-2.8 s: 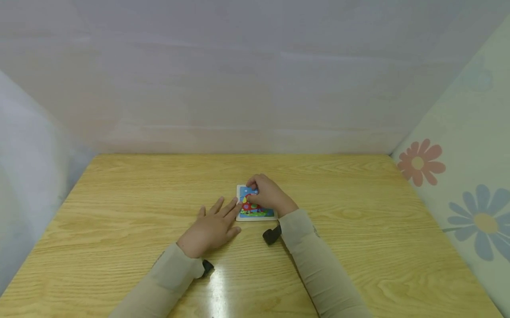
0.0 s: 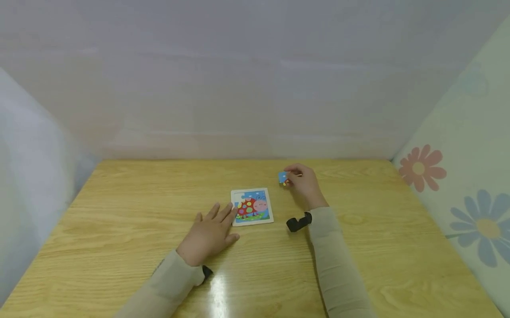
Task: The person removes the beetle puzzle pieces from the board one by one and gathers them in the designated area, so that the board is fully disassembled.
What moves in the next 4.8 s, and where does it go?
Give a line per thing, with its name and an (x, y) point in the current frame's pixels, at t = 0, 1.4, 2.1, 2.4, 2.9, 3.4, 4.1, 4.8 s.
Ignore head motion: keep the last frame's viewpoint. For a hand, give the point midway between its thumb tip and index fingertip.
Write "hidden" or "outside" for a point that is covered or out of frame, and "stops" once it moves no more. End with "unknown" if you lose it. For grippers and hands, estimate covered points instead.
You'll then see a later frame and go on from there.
blue corner puzzle piece with red and yellow tip: (283, 178) (294, 182) stops
right hand: (279, 172) (288, 174) (250, 194) (247, 198) (246, 199) (246, 199) (247, 197) (248, 194)

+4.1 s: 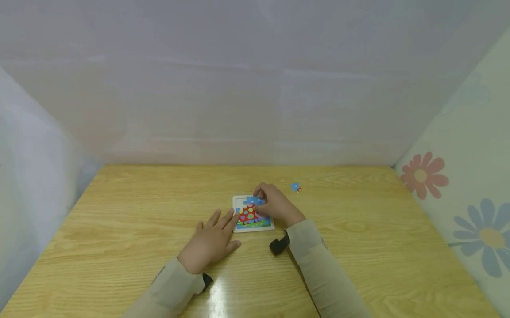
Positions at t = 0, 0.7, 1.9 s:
blue edge puzzle piece with white cloud: (252, 201) (251, 200) (294, 182)
right hand: (247, 203) (248, 199) (290, 176)

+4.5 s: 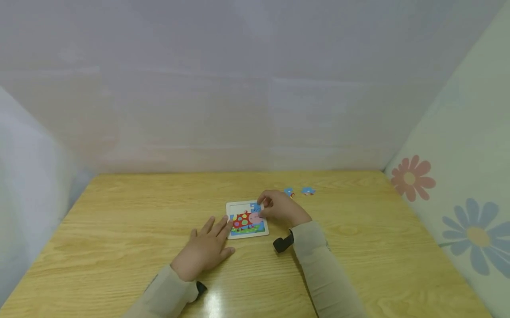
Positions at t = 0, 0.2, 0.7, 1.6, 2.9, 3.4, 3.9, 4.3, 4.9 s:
right hand: (251, 210) (251, 210) (250, 209) (249, 208) (249, 209) (249, 208) (249, 206) (250, 206) (258, 196)

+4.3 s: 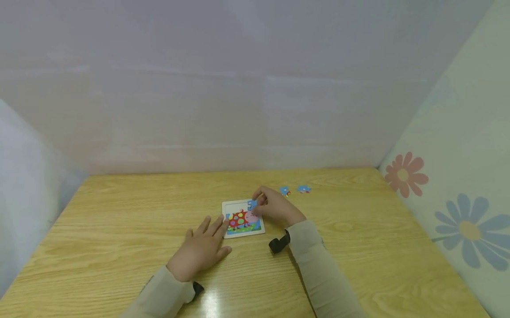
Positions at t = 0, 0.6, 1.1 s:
blue sky corner puzzle piece: (253, 205) (256, 200) (278, 189)
right hand: (246, 205) (254, 195) (274, 186)

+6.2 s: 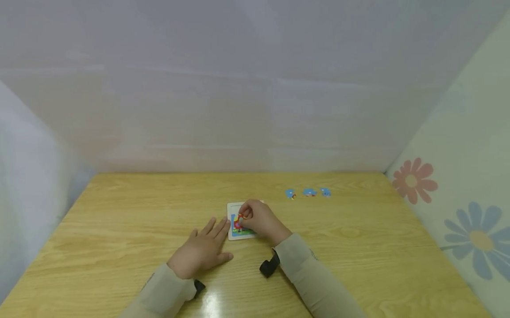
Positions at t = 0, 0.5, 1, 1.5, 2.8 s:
red spotted puzzle piece with blue edge: (236, 219) (236, 219) (236, 219) (236, 217) (293, 206)
right hand: (233, 219) (233, 218) (233, 217) (233, 215) (289, 199)

